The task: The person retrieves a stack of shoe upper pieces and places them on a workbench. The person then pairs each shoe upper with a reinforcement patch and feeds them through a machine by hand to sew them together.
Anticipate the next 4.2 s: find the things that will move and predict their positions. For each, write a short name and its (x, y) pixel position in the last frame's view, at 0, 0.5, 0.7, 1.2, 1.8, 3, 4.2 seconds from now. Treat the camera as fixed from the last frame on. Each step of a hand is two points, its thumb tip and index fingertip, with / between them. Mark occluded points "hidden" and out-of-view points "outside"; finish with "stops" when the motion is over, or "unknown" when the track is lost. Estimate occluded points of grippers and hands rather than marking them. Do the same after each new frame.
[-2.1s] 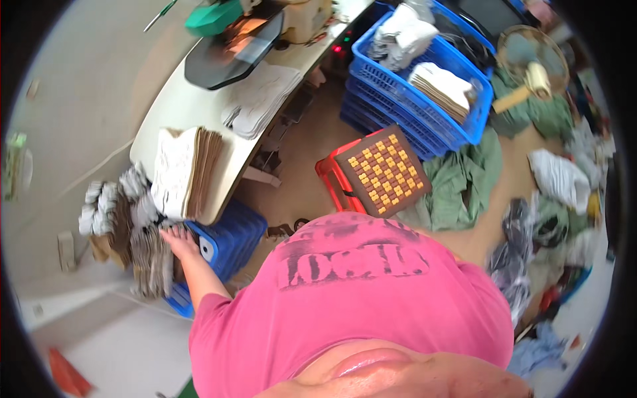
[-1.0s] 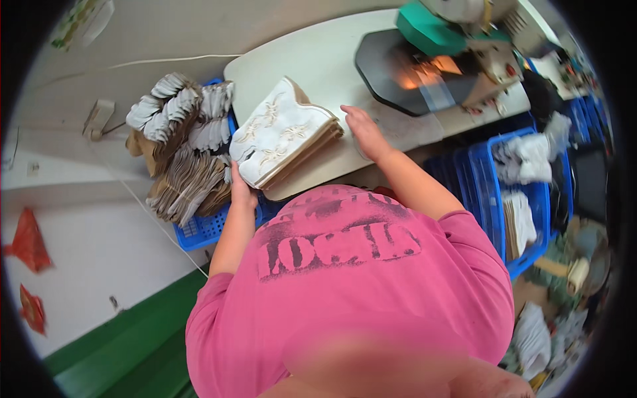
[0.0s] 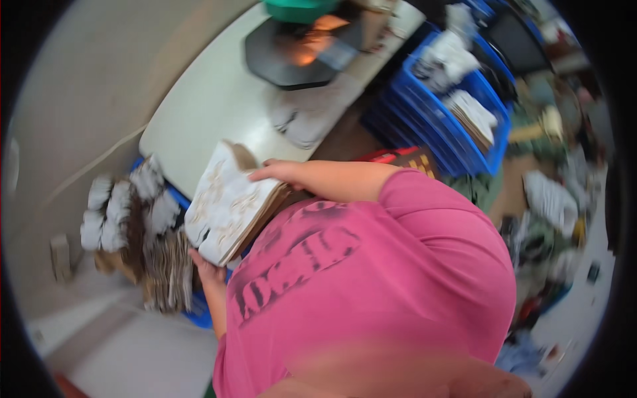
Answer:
thick stack of white embroidered shoe uppers: (234, 204) (236, 207) (236, 207) (238, 207) (242, 209) (468, 171) (475, 110)
left hand: (191, 245)/(206, 228) (196, 235)/(209, 225) (195, 232)/(206, 222) (194, 235)/(202, 224) (194, 236)/(209, 220) (453, 146)/(441, 129) (462, 84)/(453, 85)
right hand: (250, 177)/(257, 176) (253, 194)/(267, 187) (252, 193)/(271, 177) (255, 196)/(267, 193) (267, 199)/(275, 181) (483, 191)/(468, 176) (495, 123)/(495, 122)

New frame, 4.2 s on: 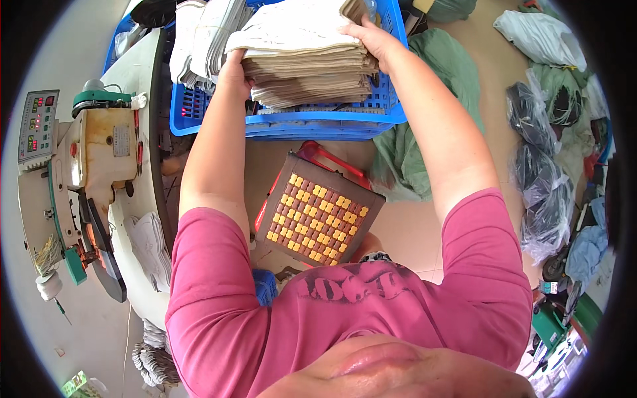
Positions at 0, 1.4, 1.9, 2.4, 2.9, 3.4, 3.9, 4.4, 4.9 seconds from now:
red stool with checkered cushion: (318, 214) (318, 214) (318, 214) (318, 214) (318, 214) (318, 214) (318, 214) (295, 222) (225, 268)
left hand: (243, 42)/(247, 50) (245, 59)/(251, 64) (232, 62)/(218, 40) (293, 59)/(288, 41) (271, 105)/(259, 83) (233, 308)/(222, 300) (207, 302)/(191, 292) (205, 311)/(192, 303) (209, 312)/(197, 303)
right hand: (335, 29)/(353, 17) (340, 26)/(341, 36) (321, 25)/outside (329, 52)/(335, 26) (320, 43)/(325, 22) (319, 173)/(306, 149) (367, 235)/(370, 222) (282, 255)/(285, 241) (182, 249)/(170, 243)

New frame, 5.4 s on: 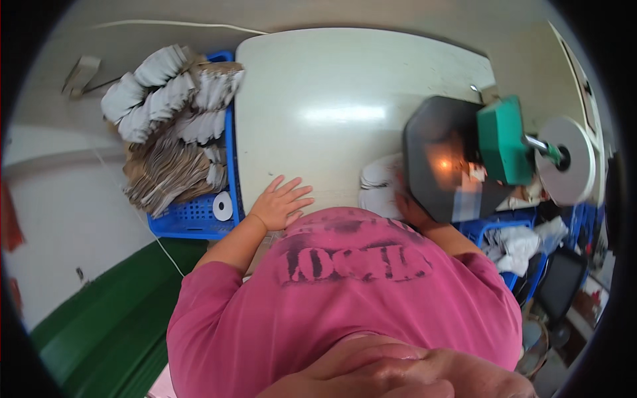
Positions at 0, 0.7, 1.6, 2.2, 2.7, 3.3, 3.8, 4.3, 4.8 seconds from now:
left hand: (298, 212)/(310, 199) (308, 215)/(319, 201) (308, 213)/(318, 201) (309, 211)/(319, 198) (300, 200)/(306, 185) (309, 165)/(290, 151) (301, 166)/(282, 152) (300, 163)/(281, 150) (321, 173)/(310, 158)
right hand: (398, 198)/(398, 179) (411, 195)/(409, 172) (410, 193)/(409, 171) (410, 194)/(409, 170) (408, 189)/(406, 165) (408, 180)/(407, 169) (419, 200)/(429, 173) (425, 200)/(436, 172) (430, 200)/(439, 175)

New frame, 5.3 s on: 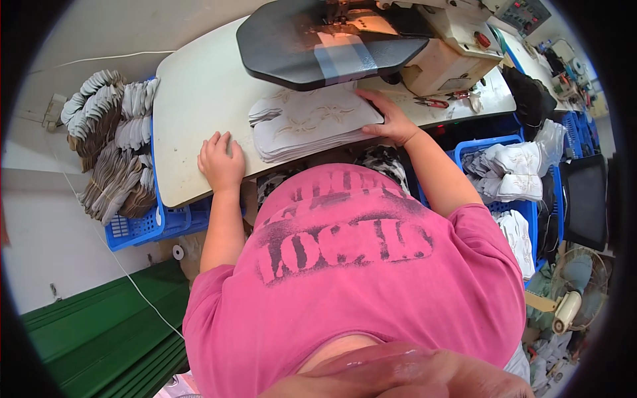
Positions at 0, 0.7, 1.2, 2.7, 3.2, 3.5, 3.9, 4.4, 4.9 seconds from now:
single white embroidered shoe upper: (313, 117) (313, 117) (321, 121) (322, 99) (356, 91) (336, 91) (324, 89) (321, 87) (318, 88)
left hand: (232, 144)/(227, 136) (224, 142)/(220, 134) (294, 101)/(292, 91) (309, 53)/(319, 44) (327, 39)/(316, 40) (321, 38)/(319, 32) (317, 40)/(323, 31) (313, 38)/(318, 32) (317, 41)/(318, 35)
right hand: (363, 134)/(357, 92) (364, 120)/(354, 104) (375, 121)/(356, 109) (365, 135)/(365, 115) (391, 105)/(389, 78) (381, 119)/(374, 92) (366, 127)/(359, 101) stops

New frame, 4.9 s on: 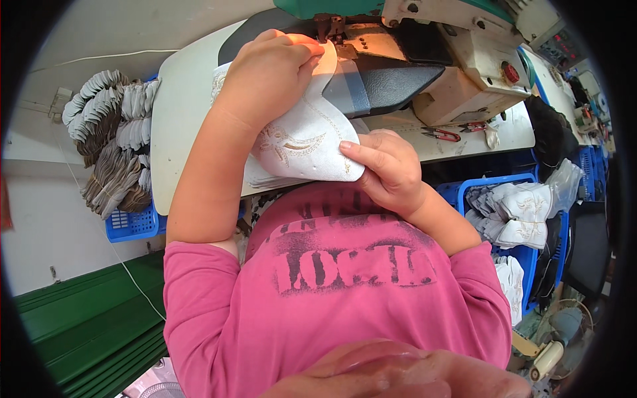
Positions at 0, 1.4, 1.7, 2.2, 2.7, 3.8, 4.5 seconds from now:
single white embroidered shoe upper: (302, 121) (304, 114) (313, 108) (329, 103) (319, 84) (294, 52) (270, 39)
left hand: (309, 60)/(312, 52) (318, 64)/(317, 50) (312, 66)/(311, 54) (332, 79)/(322, 57) (313, 76)/(319, 49) (300, 78)/(310, 65) (305, 75)/(314, 60)
right hand: (353, 165)/(342, 145) (374, 129)/(364, 115) (389, 113)/(379, 101) (415, 71)/(396, 59) (398, 73)/(385, 62) (340, 104)/(339, 93) (340, 102)/(337, 89)

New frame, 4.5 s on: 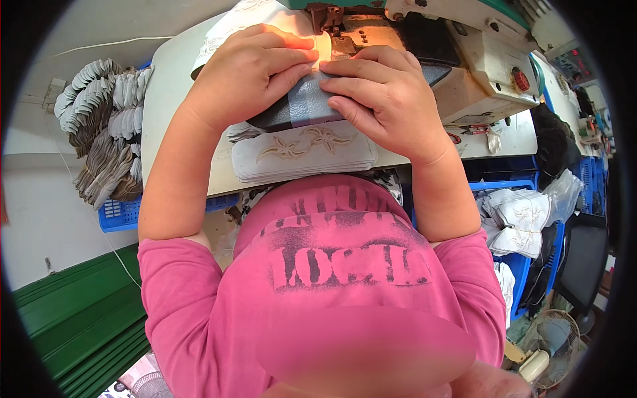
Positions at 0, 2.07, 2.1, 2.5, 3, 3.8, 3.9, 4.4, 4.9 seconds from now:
single white embroidered shoe upper: (261, 30) (335, 151) (338, 149) (306, 145) (309, 135) (299, 85) (302, 80) (287, 40) (270, 23)
left hand: (298, 69)/(309, 53) (340, 62)/(317, 48) (341, 61)/(317, 49) (330, 64)/(318, 43) (321, 65)/(316, 46) (309, 62)/(298, 54) (315, 61)/(304, 52) (303, 53)/(293, 34) (284, 20)/(267, 17)
right hand: (333, 100)/(331, 85) (382, 194)/(363, 182) (386, 193)/(369, 180) (350, 212)/(326, 202) (357, 207)/(339, 198) (353, 132)/(345, 116) (348, 121)/(341, 107) (340, 119)/(336, 106) (341, 125)/(338, 108)

